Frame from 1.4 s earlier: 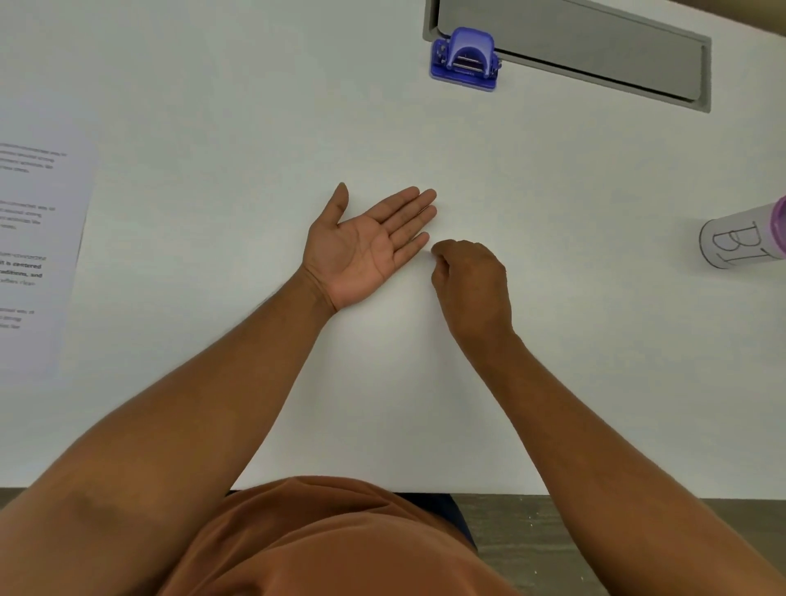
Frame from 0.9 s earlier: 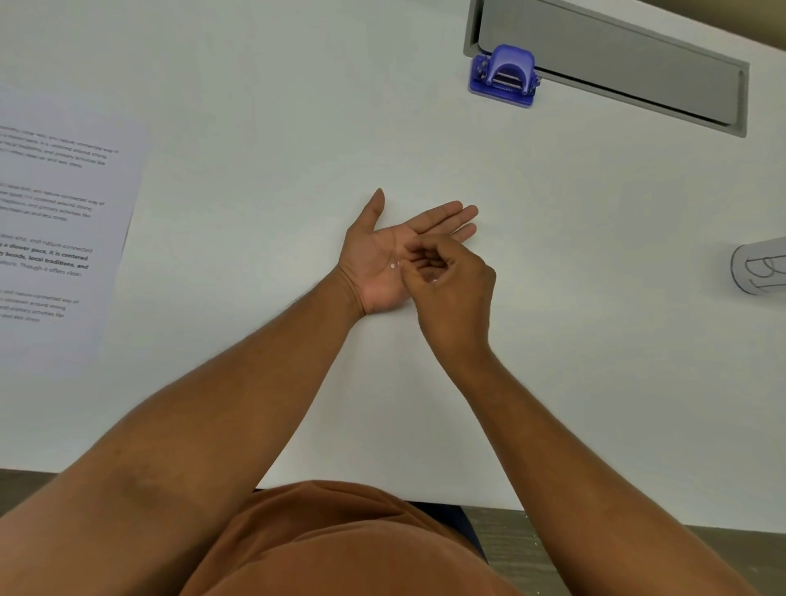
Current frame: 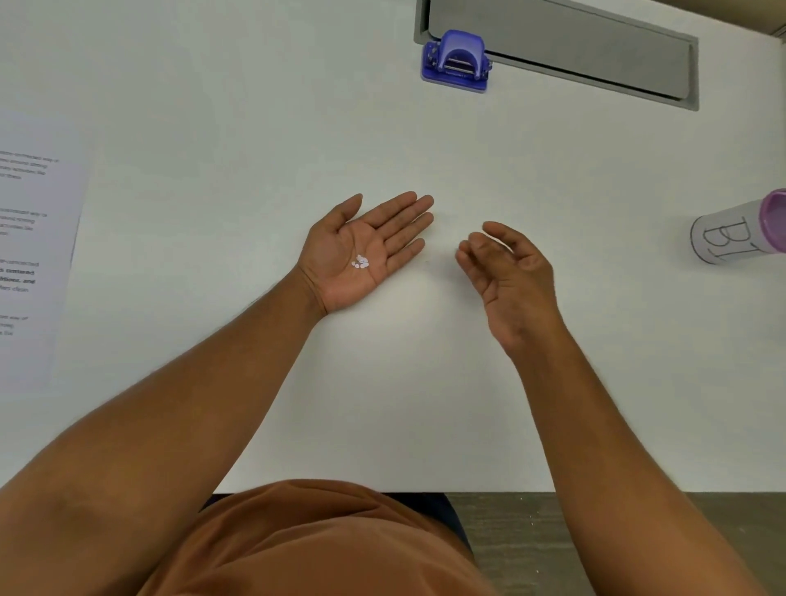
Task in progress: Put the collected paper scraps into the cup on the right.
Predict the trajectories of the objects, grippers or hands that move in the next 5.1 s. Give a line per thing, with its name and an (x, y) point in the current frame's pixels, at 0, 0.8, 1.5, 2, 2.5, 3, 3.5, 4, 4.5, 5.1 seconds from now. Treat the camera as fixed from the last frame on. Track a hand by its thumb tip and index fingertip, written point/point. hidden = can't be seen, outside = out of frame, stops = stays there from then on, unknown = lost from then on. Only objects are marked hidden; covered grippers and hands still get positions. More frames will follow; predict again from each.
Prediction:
small white paper scraps: (360, 262) (357, 263) (361, 260) (361, 262) (362, 254) (351, 245) (353, 250) stops
left hand: (374, 203)/(417, 209) (366, 199)/(412, 211) (359, 180)/(418, 194) (366, 183)/(421, 196) (368, 180)/(422, 194) (348, 175)/(403, 180) (354, 177)/(408, 182) stops
right hand: (474, 246)/(482, 230) (447, 262)/(445, 250) (439, 281)/(433, 284) (368, 247)/(367, 235) (385, 233)/(374, 217) (468, 273)/(458, 255) (435, 277)/(434, 263) (432, 273)/(431, 275) (402, 268)/(393, 273) (393, 223)/(379, 214)

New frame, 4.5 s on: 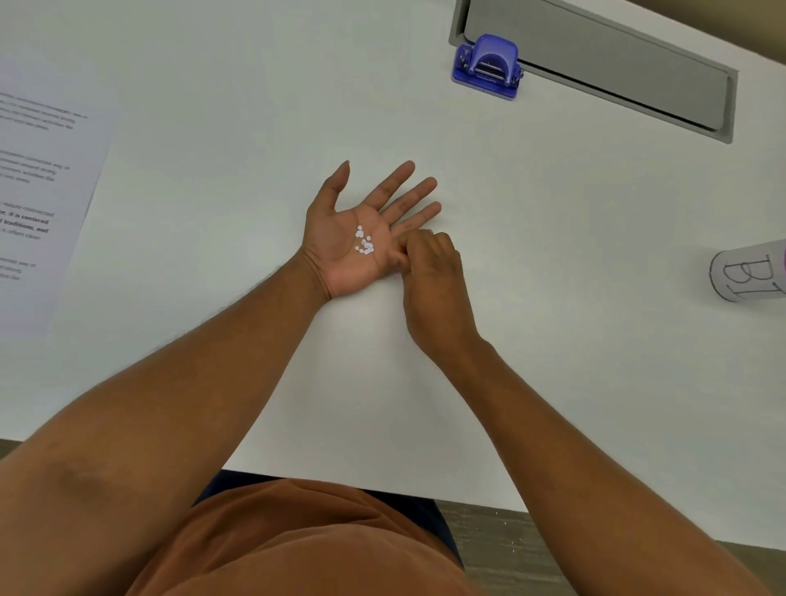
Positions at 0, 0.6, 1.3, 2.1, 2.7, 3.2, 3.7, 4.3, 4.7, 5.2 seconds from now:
small white paper scraps: (364, 242) (367, 244) (329, 249) (336, 264) (728, 254) outside outside outside stops
left hand: (372, 169)/(426, 182) (375, 168)/(427, 183) (327, 177)/(384, 179) (323, 175)/(385, 170) (782, 137)/outside outside outside outside outside outside
right hand: (408, 263)/(399, 267) (405, 215)/(392, 205) (443, 292)/(432, 281) (557, 296)/(543, 286) outside outside outside outside outside outside

